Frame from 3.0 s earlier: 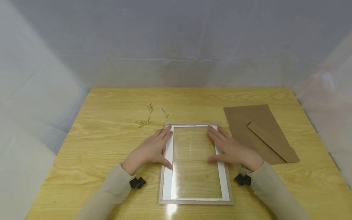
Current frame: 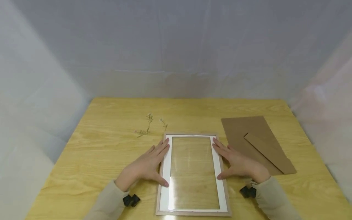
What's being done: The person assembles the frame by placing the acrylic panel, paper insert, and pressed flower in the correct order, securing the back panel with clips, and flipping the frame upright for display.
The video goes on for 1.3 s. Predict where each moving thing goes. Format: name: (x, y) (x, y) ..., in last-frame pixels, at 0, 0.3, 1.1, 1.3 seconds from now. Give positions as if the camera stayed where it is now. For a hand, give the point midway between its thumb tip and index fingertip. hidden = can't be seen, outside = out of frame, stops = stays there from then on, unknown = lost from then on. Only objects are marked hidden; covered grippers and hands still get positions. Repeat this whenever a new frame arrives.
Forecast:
left hand: (165, 162) (165, 161) (165, 151) (161, 135)

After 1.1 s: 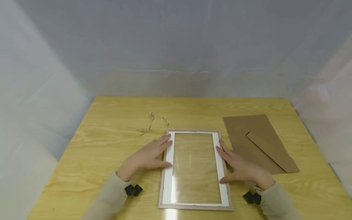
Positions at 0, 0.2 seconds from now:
left hand: (167, 150) (163, 133)

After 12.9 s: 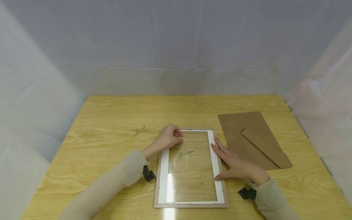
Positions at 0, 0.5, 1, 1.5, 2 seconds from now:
small pressed white flower with thin stem: (185, 153) (185, 153) (187, 152) (185, 159) (184, 160)
left hand: (178, 138) (177, 137) (180, 145) (179, 151) (168, 139)

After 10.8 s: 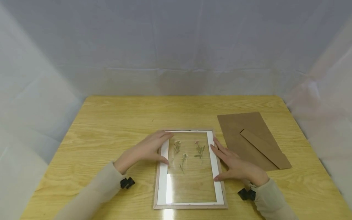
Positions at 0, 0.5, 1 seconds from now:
left hand: (167, 147) (158, 158) (157, 159)
right hand: (207, 159) (207, 159) (211, 153)

